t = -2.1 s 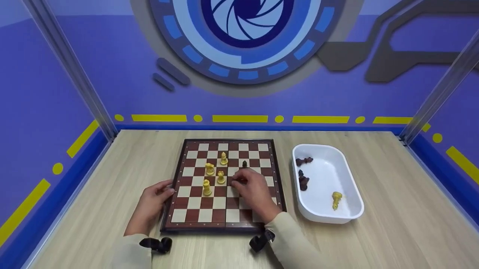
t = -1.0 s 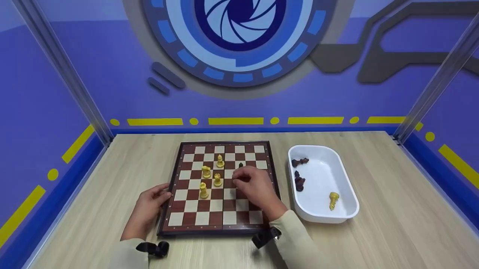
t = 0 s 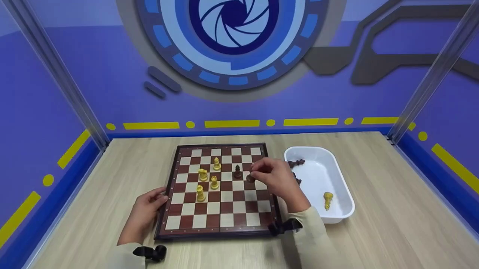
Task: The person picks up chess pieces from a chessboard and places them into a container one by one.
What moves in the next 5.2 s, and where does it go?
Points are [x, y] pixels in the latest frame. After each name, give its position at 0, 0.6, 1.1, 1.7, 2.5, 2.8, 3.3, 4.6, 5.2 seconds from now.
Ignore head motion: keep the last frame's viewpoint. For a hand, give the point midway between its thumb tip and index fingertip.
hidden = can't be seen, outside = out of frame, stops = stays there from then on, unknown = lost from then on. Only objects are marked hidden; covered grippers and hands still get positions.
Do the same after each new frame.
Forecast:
dark brown chess rook: [251, 178] [261, 170] [273, 165] [289, 161] [302, 164] [303, 164] hidden [319, 167] [319, 167]
right hand: [254, 175] [265, 168] [277, 163] [294, 159] [306, 163] [307, 163] [306, 161] [279, 159] [254, 161]

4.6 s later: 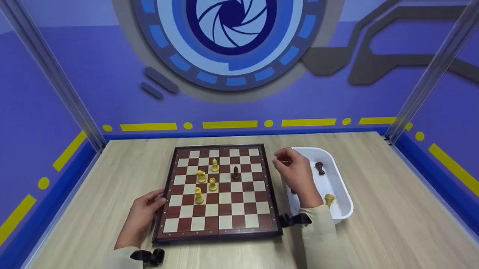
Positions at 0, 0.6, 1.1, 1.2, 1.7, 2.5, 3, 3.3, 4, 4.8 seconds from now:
dark brown chess bishop: [236, 173] [236, 173] [236, 173] [236, 173] [235, 173] [235, 173] [238, 171] [242, 169] [255, 162] [272, 157]
right hand: [277, 160] [253, 162] [241, 166] [239, 167] [237, 172] [239, 169] [242, 166] [245, 166] [259, 158] [276, 152]

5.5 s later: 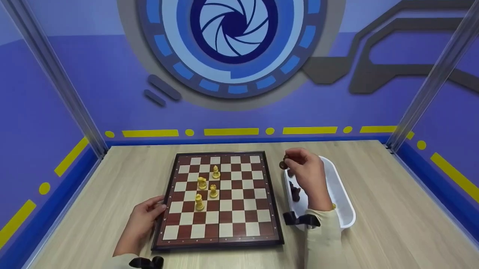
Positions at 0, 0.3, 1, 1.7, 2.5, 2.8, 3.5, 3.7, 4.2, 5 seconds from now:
dark brown chess bishop: [284, 164] [287, 164] [295, 166] [297, 175] stops
right hand: [288, 159] [291, 159] [298, 161] [300, 160] [285, 161] [275, 162] [250, 167] [241, 171] [227, 178] [211, 189]

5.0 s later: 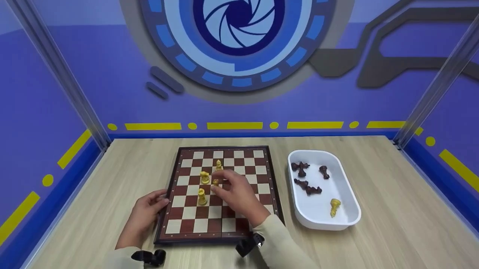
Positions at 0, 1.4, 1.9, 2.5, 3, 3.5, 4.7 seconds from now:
tall cream chess king: [202, 197] [201, 195] [205, 190] [213, 184] [228, 178] [243, 173] [280, 164]
right hand: [214, 184] [202, 195] [205, 187] [212, 181] [228, 175] [243, 169] [282, 159]

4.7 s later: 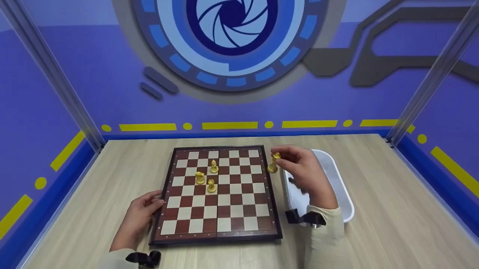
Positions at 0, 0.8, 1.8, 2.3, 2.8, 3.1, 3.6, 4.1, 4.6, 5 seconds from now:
tall cream chess king: [274, 163] [290, 159] [311, 201] stops
right hand: [276, 158] [292, 155] [294, 155] [284, 157] [271, 159] [262, 158] [245, 164] [229, 173] [215, 185] [210, 187]

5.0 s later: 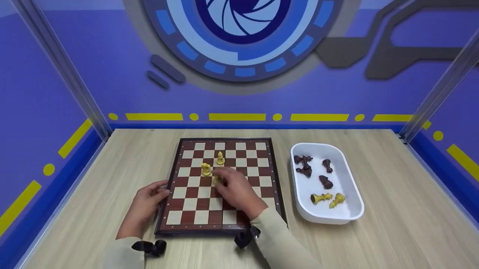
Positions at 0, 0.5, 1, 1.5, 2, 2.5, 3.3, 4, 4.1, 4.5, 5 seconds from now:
cream chess queen: [216, 179] [217, 179] [217, 180] [218, 178] [221, 176] [228, 173] [243, 166] [258, 161] [260, 160] [268, 159] [276, 157]
right hand: [216, 179] [219, 181] [219, 180] [221, 176] [222, 174] [230, 172] [245, 165] [261, 159] [264, 158] [271, 157] [281, 153]

